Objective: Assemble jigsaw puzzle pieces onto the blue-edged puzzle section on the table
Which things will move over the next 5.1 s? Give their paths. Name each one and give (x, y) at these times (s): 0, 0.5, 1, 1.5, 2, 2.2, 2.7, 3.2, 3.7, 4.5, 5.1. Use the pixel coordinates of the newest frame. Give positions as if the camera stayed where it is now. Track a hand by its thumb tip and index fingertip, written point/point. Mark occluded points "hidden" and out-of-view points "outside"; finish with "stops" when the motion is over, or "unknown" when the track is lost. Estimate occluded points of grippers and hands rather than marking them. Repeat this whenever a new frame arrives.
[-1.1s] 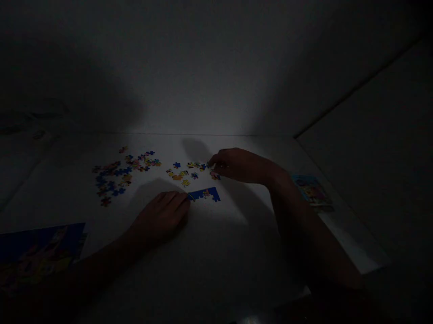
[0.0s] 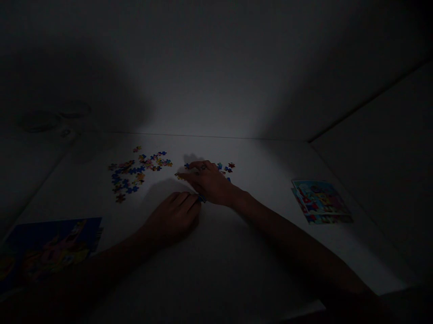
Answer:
blue puzzle piece with yellow tab: hidden hidden (218, 166) (222, 171) (229, 203) (230, 205) (229, 204) (229, 206) stops
left hand: (197, 211)/(198, 207) (196, 210)/(199, 207) (197, 210)/(199, 206) (197, 209)/(198, 205) (199, 209)/(199, 205) (199, 209)/(199, 204) (218, 207)/(225, 200) (220, 208)/(227, 200) (220, 208)/(227, 202) stops
right hand: (188, 183)/(176, 177) (222, 170)/(215, 166) (215, 173)/(212, 169) (222, 178)/(221, 173) (230, 209)/(228, 203) (233, 212)/(229, 203) (231, 212)/(229, 208) (231, 212)/(230, 208) (232, 213)/(230, 209) (231, 214)/(231, 209) (233, 200)/(235, 198)

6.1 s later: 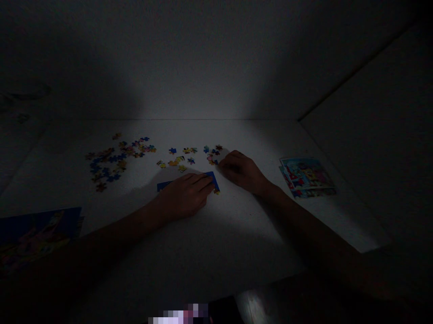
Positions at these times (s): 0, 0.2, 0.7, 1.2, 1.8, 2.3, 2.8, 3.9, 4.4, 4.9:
right hand: (221, 169)/(219, 170) (219, 169)/(215, 168) (219, 168)/(210, 161) (219, 168)/(211, 162) (220, 169)/(212, 163) (220, 168)/(213, 164) (228, 164)/(222, 166) (197, 160)/(190, 156) (185, 171)/(179, 166) (192, 167)/(187, 167)

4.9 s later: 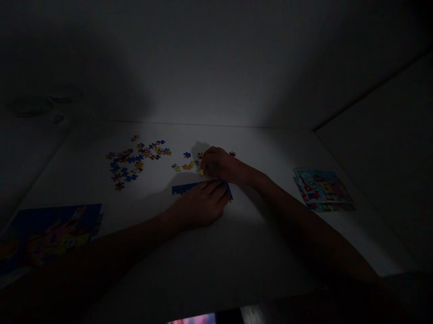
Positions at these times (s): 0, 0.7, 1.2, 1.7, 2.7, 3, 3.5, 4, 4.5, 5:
yellow puzzle piece: (202, 172) (205, 162) (235, 186) (235, 186) (232, 207) stops
right hand: (205, 174)/(200, 174) (204, 164)/(205, 162) (238, 185)/(237, 184) (248, 188)/(239, 183) (234, 208)/(233, 207) (235, 208)/(232, 207) (234, 209)/(231, 207) (233, 208)/(231, 207) (232, 208)/(230, 205) (238, 204)/(236, 201)

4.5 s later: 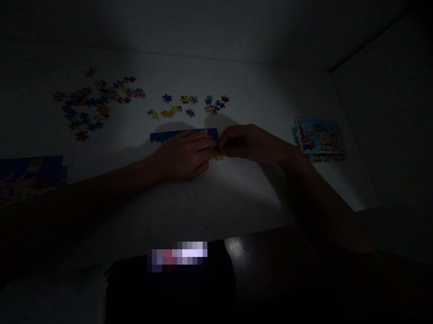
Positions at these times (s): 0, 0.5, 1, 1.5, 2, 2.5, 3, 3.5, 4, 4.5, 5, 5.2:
right hand: (219, 154)/(218, 153) (226, 151)/(224, 149) (223, 151)/(223, 147) (220, 152)/(222, 149) (220, 154)/(222, 149) (220, 152)/(223, 148) (221, 153)/(223, 149) (220, 154)/(223, 149) (220, 155)/(223, 149) (221, 147)/(225, 142) (218, 111)/(214, 109) (217, 107)/(215, 107)

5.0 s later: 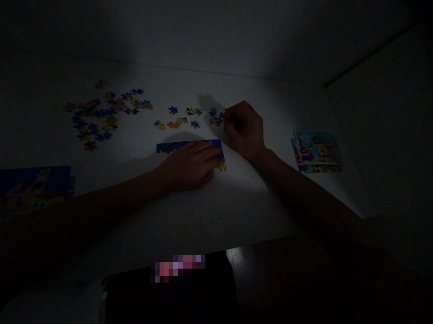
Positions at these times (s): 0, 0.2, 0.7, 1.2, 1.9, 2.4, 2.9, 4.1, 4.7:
right hand: (222, 123)/(218, 120) (221, 119)/(219, 119) (221, 128)/(217, 125) (220, 128)/(216, 124) (222, 126)/(217, 122) (234, 119)/(228, 117) (227, 124)/(216, 121) (184, 123)/(177, 116) (188, 123)/(186, 121)

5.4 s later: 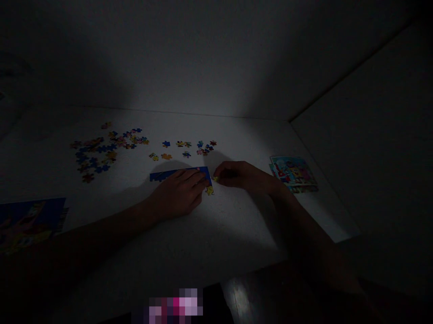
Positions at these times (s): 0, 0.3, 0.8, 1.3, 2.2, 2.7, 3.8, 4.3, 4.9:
yellow puzzle piece with dark stripe: (216, 178) (216, 180) (218, 180) (219, 189) (216, 198) (214, 199) stops
left hand: (202, 191)/(208, 183) (202, 190)/(207, 183) (202, 195)/(211, 191) stops
right hand: (219, 184)/(216, 181) (219, 188)/(215, 182) (217, 185)/(217, 182) (219, 196)/(218, 190) (213, 198)/(213, 197) (211, 198)/(211, 197) (210, 197)/(212, 197) (216, 193)/(217, 191) (211, 205)/(219, 196)

